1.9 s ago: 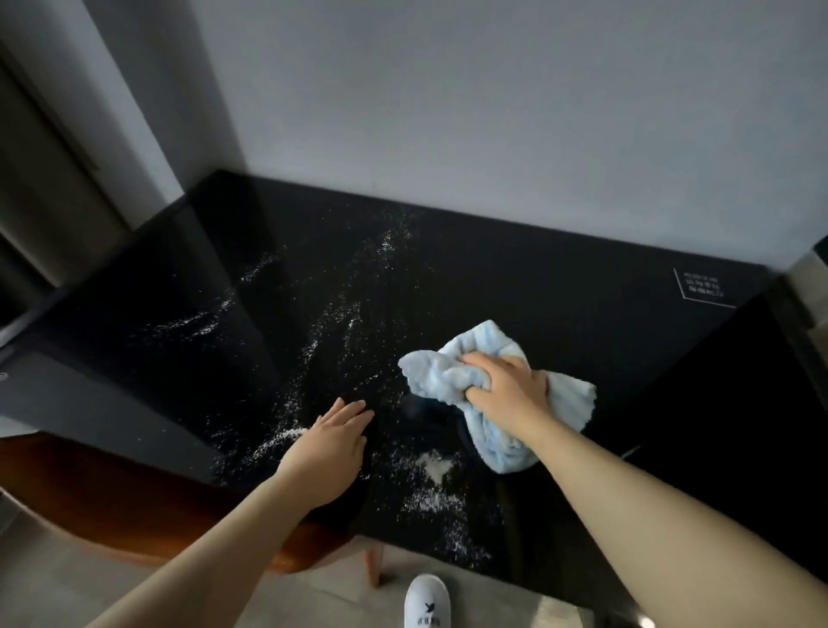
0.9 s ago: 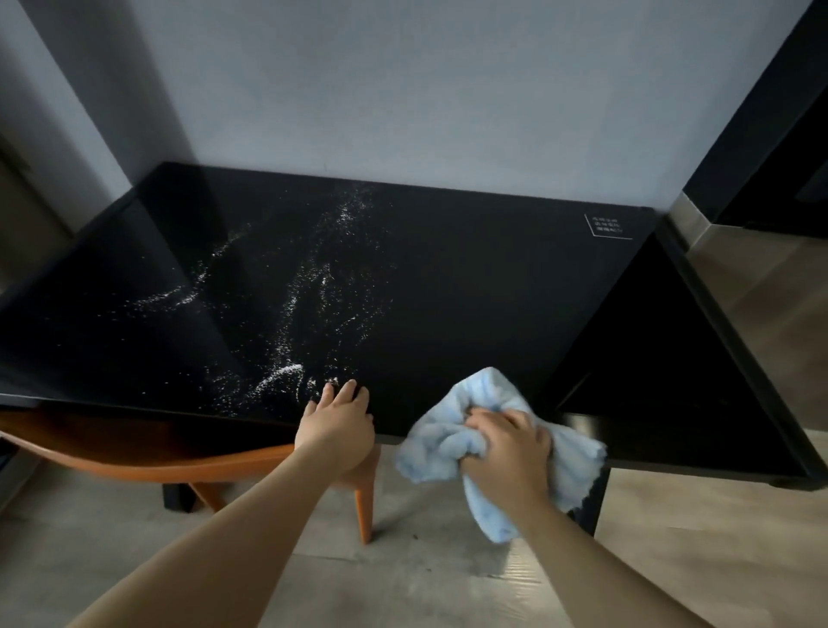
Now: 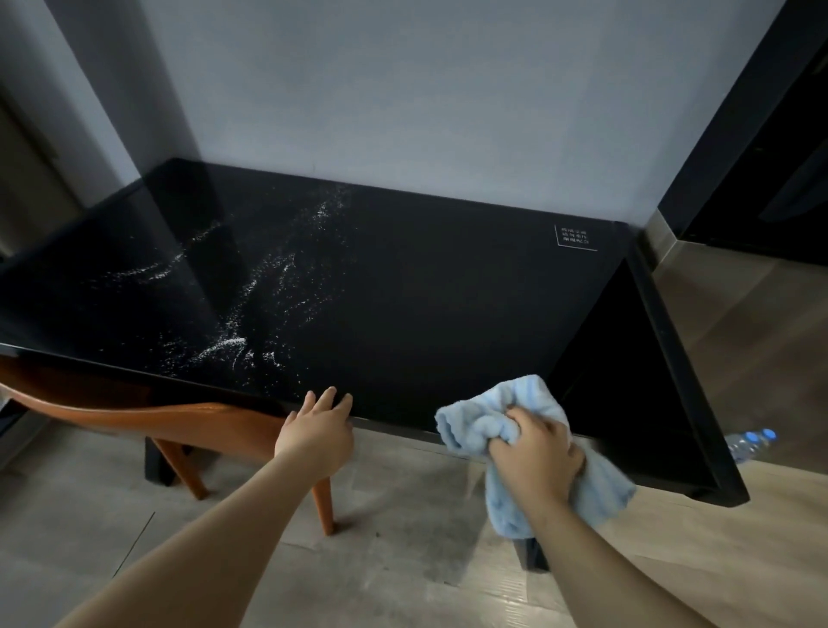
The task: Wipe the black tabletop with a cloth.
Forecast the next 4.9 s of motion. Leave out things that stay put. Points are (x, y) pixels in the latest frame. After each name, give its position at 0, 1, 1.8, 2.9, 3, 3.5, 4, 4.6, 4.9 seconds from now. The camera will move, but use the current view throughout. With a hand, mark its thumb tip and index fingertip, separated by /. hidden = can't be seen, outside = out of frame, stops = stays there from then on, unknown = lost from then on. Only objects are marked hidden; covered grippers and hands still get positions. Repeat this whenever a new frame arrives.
light blue cloth: (528, 453) (420, 443) (285, 321) (383, 207) (388, 217) (372, 197) (364, 197) (330, 194) (321, 187)
left hand: (343, 419)/(350, 387) (320, 404)/(343, 398) (205, 286)/(222, 261) (282, 207)/(283, 189) (287, 201)/(286, 182) (276, 204)/(268, 185) (273, 204)/(271, 188) (263, 203)/(270, 187) (263, 204)/(271, 188)
right hand: (499, 431)/(505, 407) (434, 375)/(448, 348) (293, 299)/(286, 302) (371, 184)/(386, 169) (363, 204)/(382, 197) (350, 192)/(360, 189) (342, 183)/(349, 180) (310, 184)/(311, 184) (304, 172)/(303, 166)

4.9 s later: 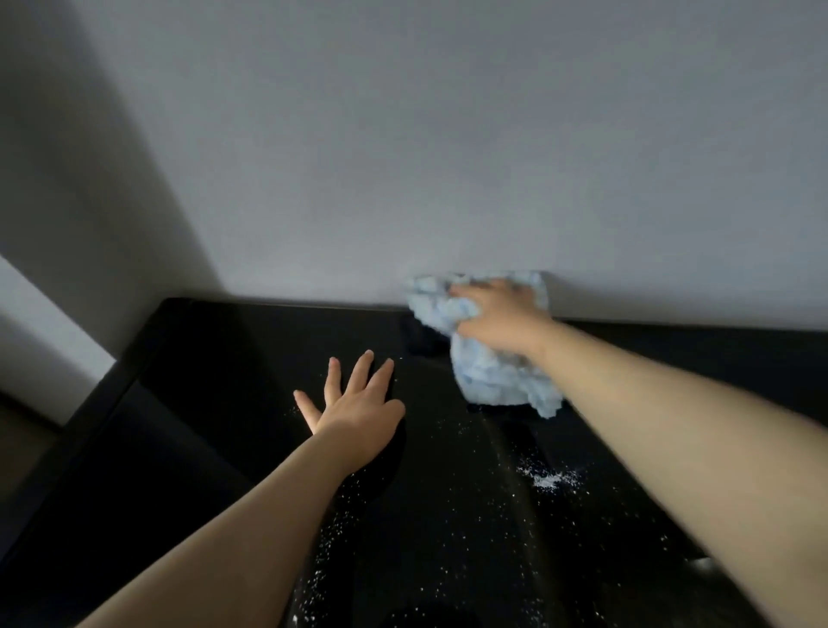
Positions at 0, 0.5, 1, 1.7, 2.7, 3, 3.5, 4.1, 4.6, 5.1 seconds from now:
light blue cloth: (494, 341) (595, 351) (618, 392) (728, 418) (676, 512) (722, 486) (705, 499) (689, 564) (689, 473) (618, 448)
left hand: (391, 400)/(387, 350) (393, 399)/(384, 349) (396, 402)/(386, 350) (432, 442)/(412, 398) (455, 506)/(429, 436) (457, 507)/(428, 437) (458, 507)/(429, 438) (458, 515)/(433, 444) (458, 532)/(436, 454) (344, 470)/(332, 412)
right hand: (458, 316)/(441, 293) (540, 339)/(535, 314) (571, 392)/(559, 379) (645, 366)/(658, 372) (639, 486)/(620, 479) (670, 465)/(664, 460) (637, 484)/(636, 474) (638, 545)/(626, 518) (627, 437)/(635, 419) (561, 440)/(562, 399)

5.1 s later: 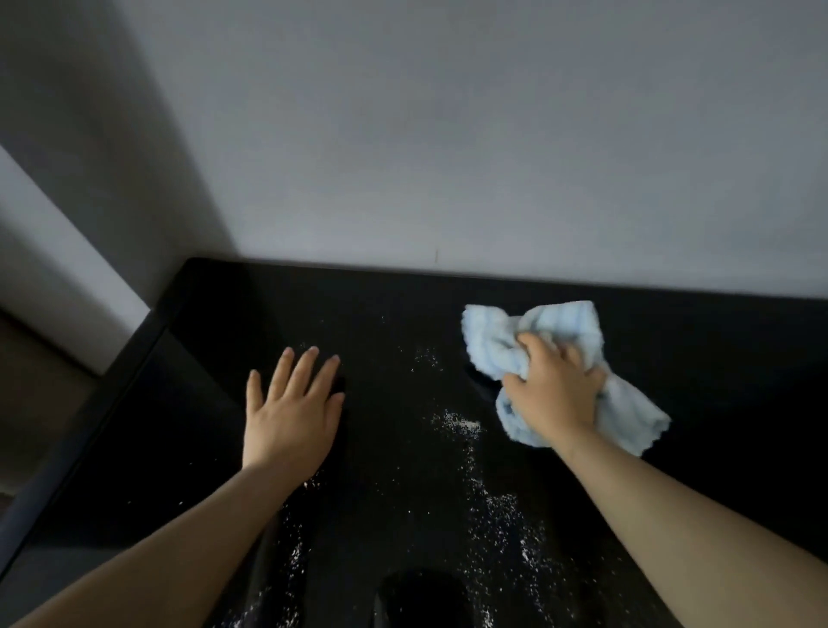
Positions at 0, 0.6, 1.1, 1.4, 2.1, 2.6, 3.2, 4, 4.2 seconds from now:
light blue cloth: (554, 375) (448, 303) (455, 301) (441, 355) (402, 332) (333, 308) (291, 351) (302, 443) (292, 436)
left hand: (341, 387)/(332, 346) (298, 369)/(284, 338) (271, 370)/(264, 345) (277, 368)/(265, 347) (249, 394)/(266, 371) (173, 396)/(174, 368) (157, 404)/(152, 364) (170, 464)/(185, 410) (155, 460)/(166, 420)
right hand: (511, 370)/(515, 340) (413, 299)/(410, 267) (415, 300)/(410, 286) (421, 356)/(413, 336) (367, 332)/(365, 306) (297, 313)/(292, 296) (266, 363)/(266, 359) (275, 465)/(262, 467) (268, 442)/(259, 410)

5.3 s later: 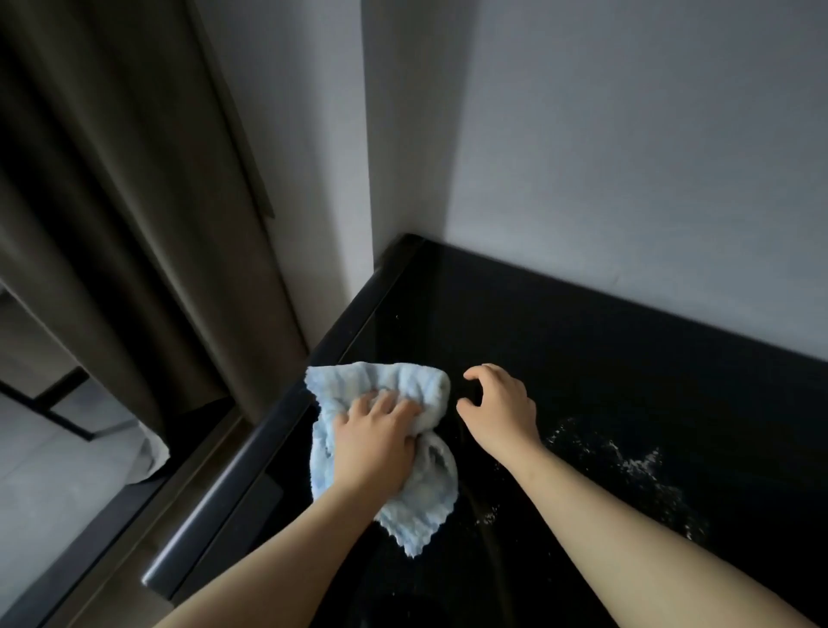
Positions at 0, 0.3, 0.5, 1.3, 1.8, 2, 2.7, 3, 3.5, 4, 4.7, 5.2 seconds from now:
light blue cloth: (384, 443) (343, 360) (369, 354) (372, 378) (293, 435) (357, 510) (232, 564) (236, 585) (314, 570) (308, 502) (483, 492) (519, 472)
left hand: (417, 423)/(415, 396) (377, 339)/(376, 315) (422, 345)/(416, 314) (403, 380)/(419, 350) (324, 403)/(329, 368) (402, 490)/(421, 445) (276, 539)/(269, 501) (287, 565)/(280, 517) (369, 536)/(350, 485) (361, 469)/(346, 428) (523, 473)/(532, 436) (558, 470)/(581, 426)
right hand: (464, 394)/(463, 370) (491, 353)/(495, 333) (500, 356)/(506, 334) (521, 380)/(517, 352) (483, 410)/(477, 386) (473, 424)/(466, 401) (444, 444)/(442, 409) (443, 456)/(437, 428) (508, 458)/(478, 439) (529, 463)/(518, 447) (624, 463)/(613, 441) (673, 460)/(670, 425)

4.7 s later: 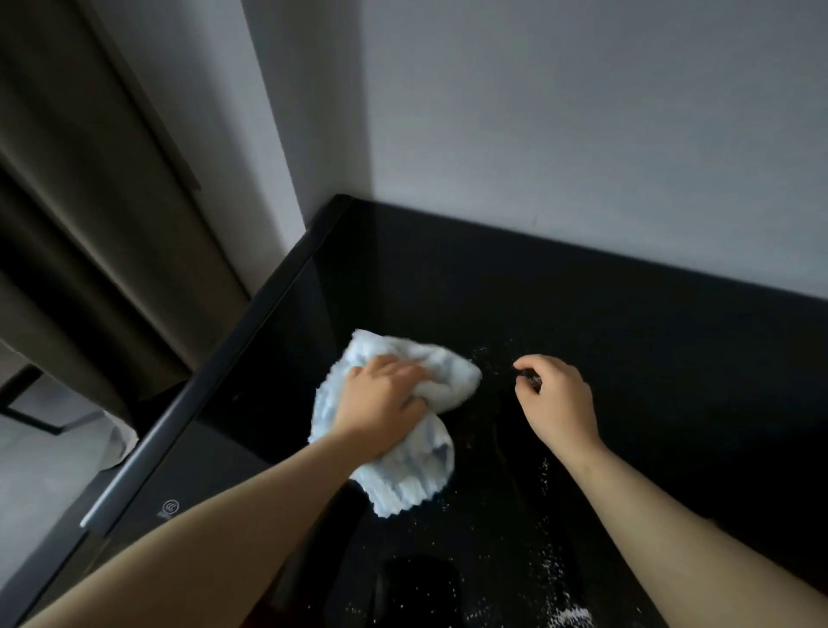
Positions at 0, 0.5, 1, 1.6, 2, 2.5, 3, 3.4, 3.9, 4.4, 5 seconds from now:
light blue cloth: (391, 414) (429, 397) (469, 402) (473, 376) (380, 314) (445, 325) (516, 371) (517, 399) (633, 406) (642, 403) (703, 464)
left hand: (422, 393)/(438, 364) (463, 391)/(484, 351) (496, 397)/(520, 368) (506, 366)/(528, 354) (423, 307)/(416, 279) (480, 315)/(485, 284) (554, 355)/(566, 343) (548, 369)/(551, 355) (576, 364)/(575, 340) (519, 393)/(513, 355) (530, 436)/(525, 395)
right hand: (520, 378)/(513, 361) (568, 372)/(568, 344) (589, 383)/(596, 358) (591, 380)/(596, 356) (593, 378)/(594, 358) (618, 385)/(607, 354) (648, 387)/(642, 358) (609, 356)/(617, 335) (688, 392)/(700, 367) (597, 385)/(593, 356) (647, 446)/(651, 418)

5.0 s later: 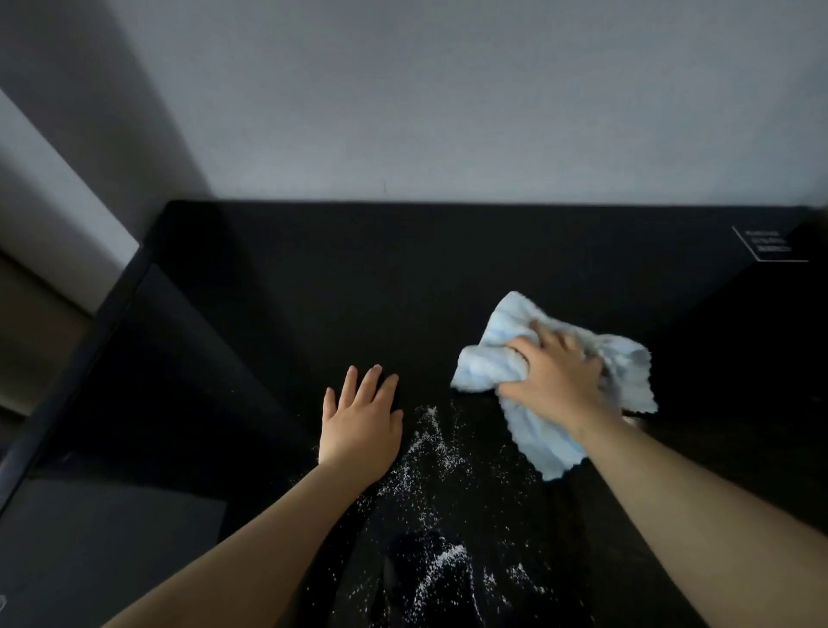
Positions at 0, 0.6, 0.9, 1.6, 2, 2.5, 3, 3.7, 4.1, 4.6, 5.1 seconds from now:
light blue cloth: (550, 379) (582, 387) (666, 330) (604, 336) (690, 363) (645, 422) (602, 504) (279, 591) (352, 604) (224, 574) (255, 496)
left hand: (398, 400)/(390, 362) (428, 358)/(417, 329) (448, 348)/(431, 311) (423, 341)/(427, 312) (437, 364)/(440, 345) (415, 401)/(420, 369) (367, 467)/(381, 423) (112, 591)/(137, 524) (68, 617)/(102, 551) outside/(17, 554) (40, 543)/(52, 494)
right hand: (502, 377)/(506, 351) (549, 376)/(546, 354) (630, 313)/(658, 292) (568, 325)/(572, 306) (641, 344)/(657, 327) (630, 395)/(624, 392) (575, 478)/(584, 455) (235, 583)/(226, 502) outside/(303, 606) (156, 576)/(185, 527) (215, 483)/(227, 458)

